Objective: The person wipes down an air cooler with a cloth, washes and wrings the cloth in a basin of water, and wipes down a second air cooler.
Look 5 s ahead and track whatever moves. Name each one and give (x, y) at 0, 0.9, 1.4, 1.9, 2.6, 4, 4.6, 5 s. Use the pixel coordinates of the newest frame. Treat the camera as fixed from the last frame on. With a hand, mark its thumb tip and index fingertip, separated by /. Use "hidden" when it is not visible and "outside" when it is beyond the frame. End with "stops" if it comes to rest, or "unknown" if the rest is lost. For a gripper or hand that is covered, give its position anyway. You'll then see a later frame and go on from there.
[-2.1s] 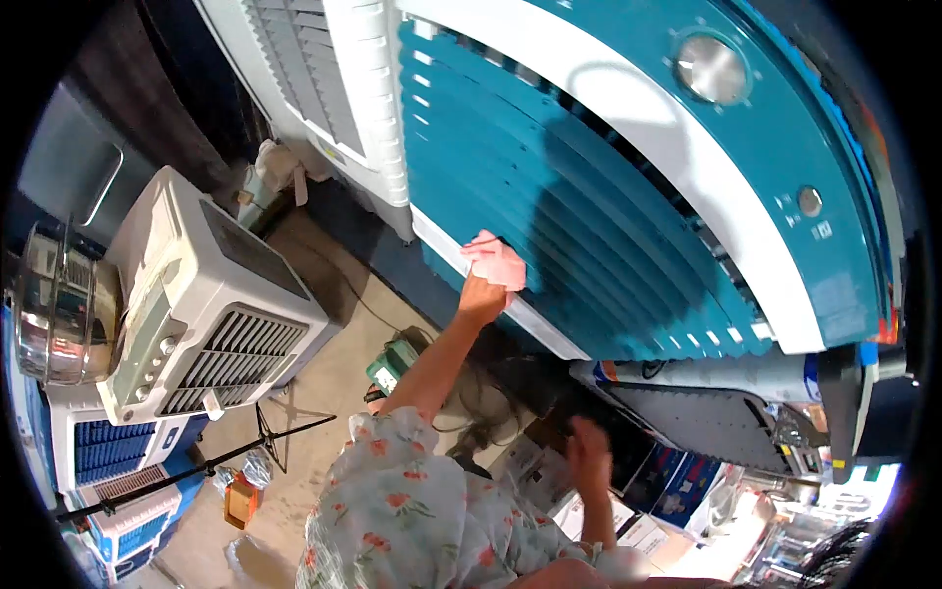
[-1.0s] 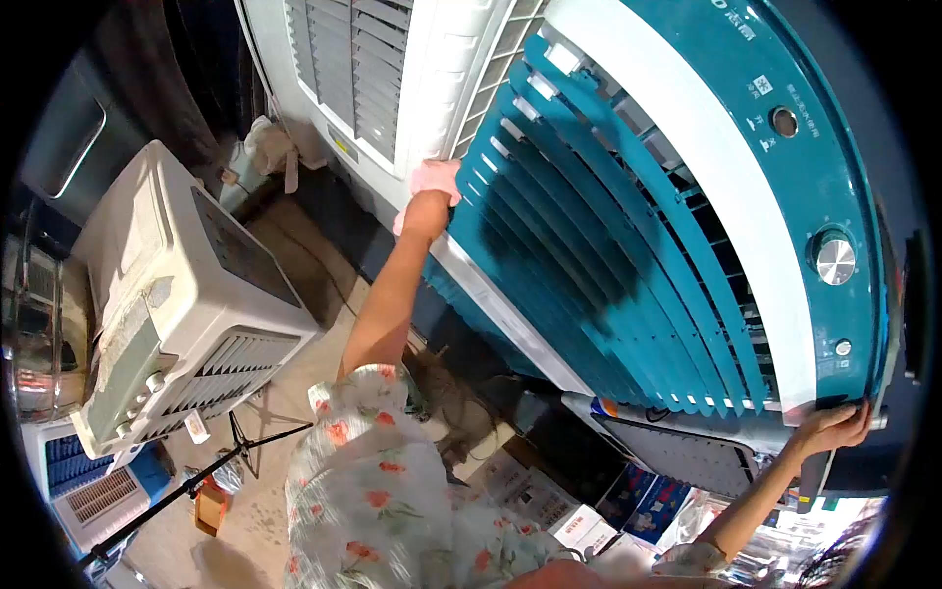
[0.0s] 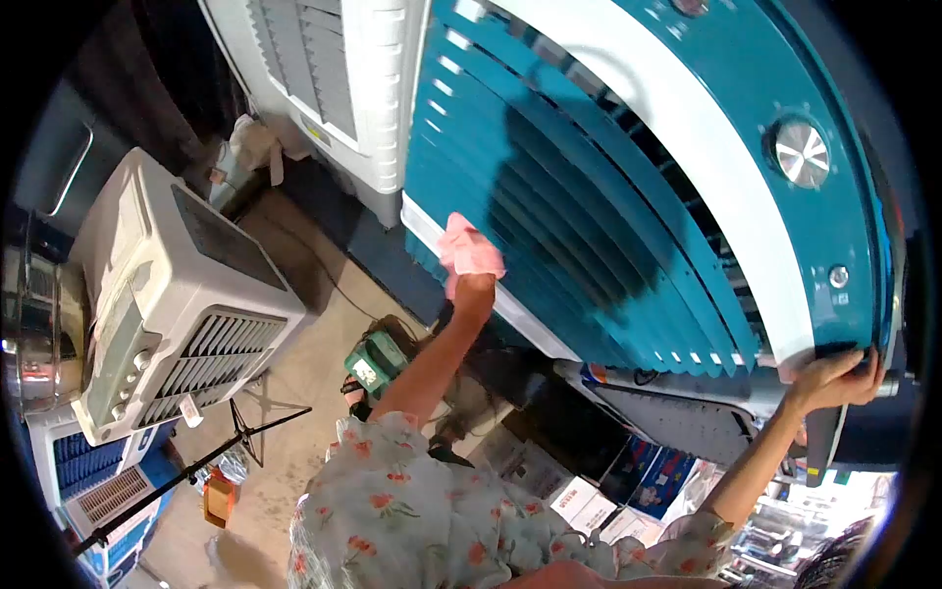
pink cloth: (469, 252) (584, 368) (577, 375) (582, 363) (585, 365) (399, 193) (390, 162) (402, 236)
left hand: (489, 264)/(491, 254) (610, 380)/(619, 362) (594, 384)/(597, 377) (594, 380)/(594, 372) (604, 372)/(604, 365) (410, 204)/(407, 203) (402, 179)/(405, 174) (391, 216)/(399, 208)

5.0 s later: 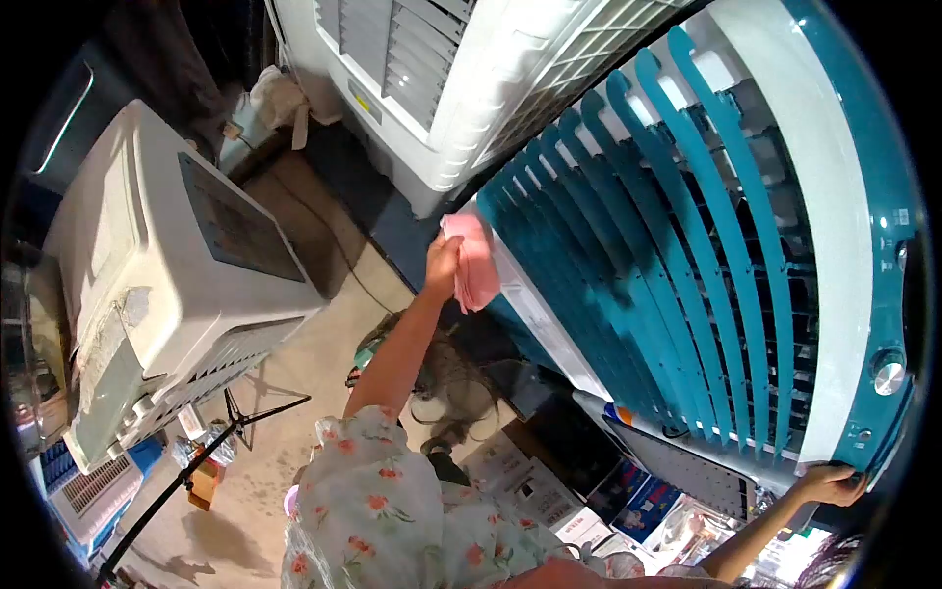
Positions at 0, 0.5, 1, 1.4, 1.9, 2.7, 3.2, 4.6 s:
pink cloth: (473, 262) (457, 224) (470, 203) (464, 190) (504, 262) (608, 403) (612, 408) (464, 342)
left hand: (463, 236)/(473, 227) (464, 232)/(467, 234) (482, 214)/(483, 212) (475, 203)/(469, 201) (528, 291)/(526, 290) (625, 422)/(624, 416) (617, 423)/(621, 413) (472, 342)/(476, 325)

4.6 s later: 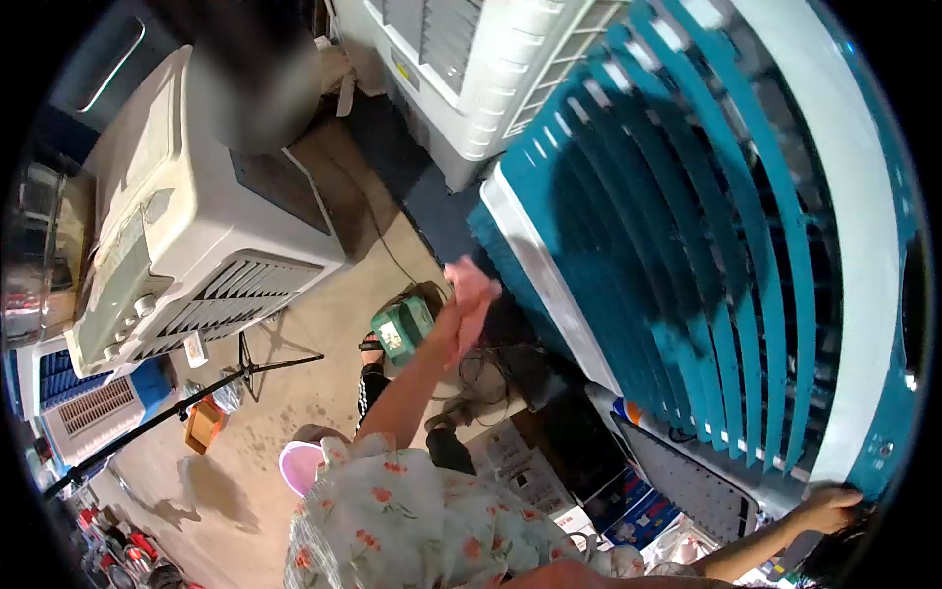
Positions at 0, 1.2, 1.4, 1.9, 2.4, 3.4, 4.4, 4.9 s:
pink cloth: (469, 299) (473, 210) (483, 165) (505, 217) (499, 223) (575, 358) (579, 395) (579, 346)
left hand: (477, 299)/(484, 283) (481, 212)/(480, 196) (492, 187)/(498, 166) (521, 245)/(526, 226) (528, 243)/(530, 224) (574, 376)/(579, 365) (452, 427)/(480, 410) (417, 394)/(438, 380)

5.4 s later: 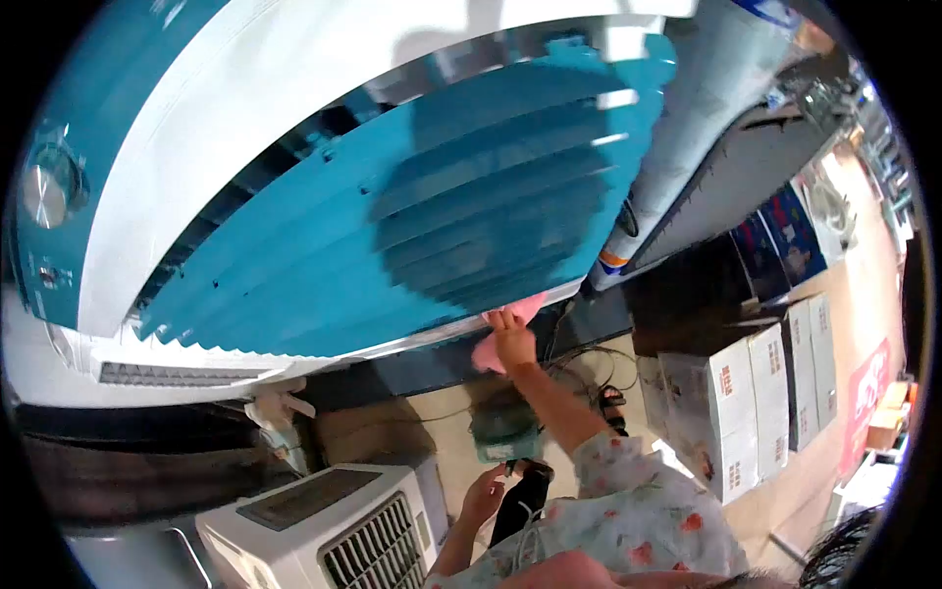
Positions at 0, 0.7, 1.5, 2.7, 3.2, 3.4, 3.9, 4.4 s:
pink cloth: (505, 330) (575, 326) (585, 288) (536, 335) (443, 441) (450, 477) (489, 458) (511, 477)
left hand: (499, 485)/(502, 467) (507, 494)/(512, 478) (544, 477)/(548, 461) (508, 491)/(513, 476) (456, 463)/(459, 450) (446, 473)/(452, 456) (469, 483)/(471, 475) (508, 495)/(491, 473)
right hand: (505, 331)/(496, 313) (605, 301)/(604, 287) (572, 314)/(578, 279) (505, 348)/(496, 323) (432, 465)/(412, 448) (444, 470)/(419, 460) (505, 429)/(493, 404) (531, 490)/(523, 456)

